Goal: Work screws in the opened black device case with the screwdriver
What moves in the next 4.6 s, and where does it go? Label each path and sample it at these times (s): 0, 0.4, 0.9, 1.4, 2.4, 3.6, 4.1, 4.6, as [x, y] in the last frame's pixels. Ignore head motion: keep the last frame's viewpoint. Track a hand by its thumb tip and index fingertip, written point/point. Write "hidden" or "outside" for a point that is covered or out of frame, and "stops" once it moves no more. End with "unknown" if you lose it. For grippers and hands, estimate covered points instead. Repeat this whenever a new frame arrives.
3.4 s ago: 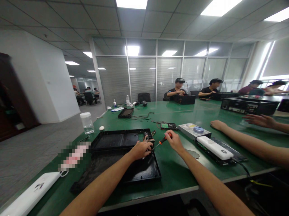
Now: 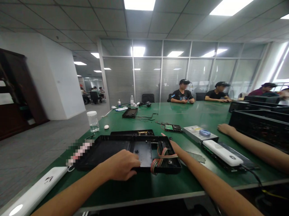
orange-handled screwdriver: [164, 136] [169, 137] [168, 142] [167, 141] [167, 138] [168, 137] [163, 137] [166, 141]
black case half with ribbon cables: [131, 154] [124, 163] stops
left hand: [135, 174]/[136, 171] [136, 182]/[133, 172] [143, 148]/[147, 142] [143, 148]/[144, 148] [155, 147]/[157, 148] stops
right hand: [163, 145]/[160, 140] [168, 141]/[169, 143] [170, 146]/[172, 146] [169, 145]/[171, 145] [168, 141]/[170, 143] [168, 140]/[170, 143] [172, 134]/[171, 135] [173, 133]/[172, 135]

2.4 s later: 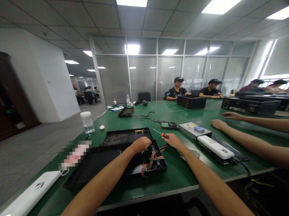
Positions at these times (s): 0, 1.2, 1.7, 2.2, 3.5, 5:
orange-handled screwdriver: [163, 135] [163, 134] [158, 134] [161, 138] [152, 137] [161, 188]
left hand: [150, 144]/[152, 145] [149, 145]/[149, 146] [150, 146]/[152, 145] [150, 146]/[151, 146] [148, 147]/[149, 148] [136, 144]/[136, 141]
right hand: [163, 138]/[165, 140] [163, 137]/[165, 140] [166, 131]/[165, 132] [167, 130]/[167, 132] [151, 129]/[156, 129] [170, 187]/[165, 185]

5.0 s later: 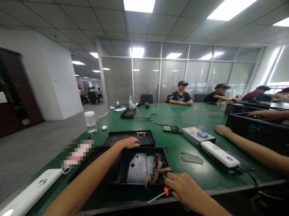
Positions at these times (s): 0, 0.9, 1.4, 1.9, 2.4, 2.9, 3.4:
orange-handled screwdriver: [164, 193] [165, 153] [166, 140] stops
black case half with ribbon cables: [122, 167] [127, 138] stops
black case cover with small circuit strip: [130, 139] [125, 146] [121, 166] stops
left hand: [139, 145]/[139, 143] [136, 162]/[137, 161] [132, 183]/[133, 179] [152, 151]/[153, 152] [151, 153]/[151, 155] [151, 149]/[151, 150] [150, 151]/[150, 153]
right hand: [173, 192]/[169, 190] [156, 147]/[154, 147] [165, 142]/[166, 144] stops

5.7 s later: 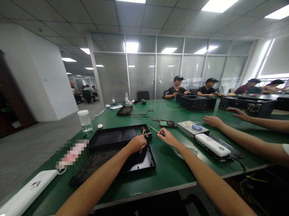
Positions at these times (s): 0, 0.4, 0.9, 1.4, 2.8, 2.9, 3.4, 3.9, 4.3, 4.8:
orange-handled screwdriver: [159, 133] [156, 126] [158, 135] [156, 137] [157, 135] [164, 128] [163, 126] [156, 181] [162, 181] [165, 136]
black case half with ribbon cables: [120, 136] [120, 136] [120, 136] [120, 136] [120, 136] [120, 136] [120, 136] [119, 137] [121, 136] [117, 153]
black case cover with small circuit strip: [116, 163] [116, 163] [116, 163] [116, 163] [116, 163] [116, 163] [116, 163] [115, 165] [121, 165] [130, 132]
right hand: [160, 136]/[160, 134] [163, 130]/[161, 126] [165, 127]/[163, 130] [162, 130]/[161, 131] [162, 126]/[162, 130] [172, 125]/[170, 129] [165, 127]/[164, 128] [162, 181]/[159, 178] [164, 177]/[166, 179] [159, 144]/[157, 141]

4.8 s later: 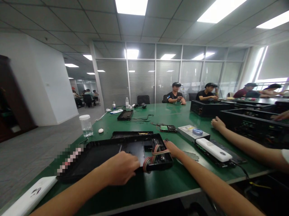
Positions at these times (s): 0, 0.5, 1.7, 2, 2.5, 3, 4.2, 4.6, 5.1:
orange-handled screwdriver: [166, 141] [163, 143] [158, 145] [160, 145] [163, 140] [164, 139] [154, 141] [156, 143] [156, 143]
black case half with ribbon cables: [120, 158] [118, 168] [117, 169] stops
black case cover with small circuit strip: [132, 136] [129, 142] stops
left hand: [134, 176]/[136, 172] [139, 167]/[133, 160] [147, 149]/[146, 149] [151, 150]/[152, 151] [149, 150]/[151, 151] [150, 151]/[150, 152] [147, 153]/[149, 153] stops
right hand: [160, 149]/[158, 146] [160, 144]/[163, 149] [157, 147]/[160, 151] [159, 146]/[162, 150] [162, 142]/[164, 146] [162, 140]/[163, 144] [156, 132]/[157, 135] [159, 134]/[160, 137] [158, 134]/[159, 137]

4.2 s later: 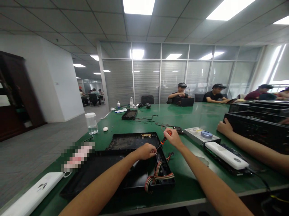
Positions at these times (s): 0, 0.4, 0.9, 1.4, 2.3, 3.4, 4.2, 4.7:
orange-handled screwdriver: [162, 143] [163, 145] [163, 145] [156, 145] [162, 141] [168, 172] [165, 169] [159, 141]
black case half with ribbon cables: [122, 171] [122, 171] [122, 171] [122, 171] [122, 171] [124, 173] [126, 162] [127, 141]
black case cover with small circuit strip: [134, 142] [134, 142] [134, 142] [134, 142] [134, 142] [135, 144] [132, 136] [129, 165]
left hand: [154, 155]/[156, 155] [153, 155]/[156, 156] [154, 155]/[157, 157] [153, 156]/[155, 157] [155, 154]/[157, 155] [142, 142]/[136, 145] [136, 144]/[135, 141] [132, 187]/[131, 185]
right hand: [164, 133]/[165, 136] [167, 135]/[168, 138] [166, 135]/[167, 139] [153, 135]/[156, 135] [164, 133]/[164, 135] [164, 166]/[166, 168] [166, 169]/[166, 169] [164, 149]/[158, 141]

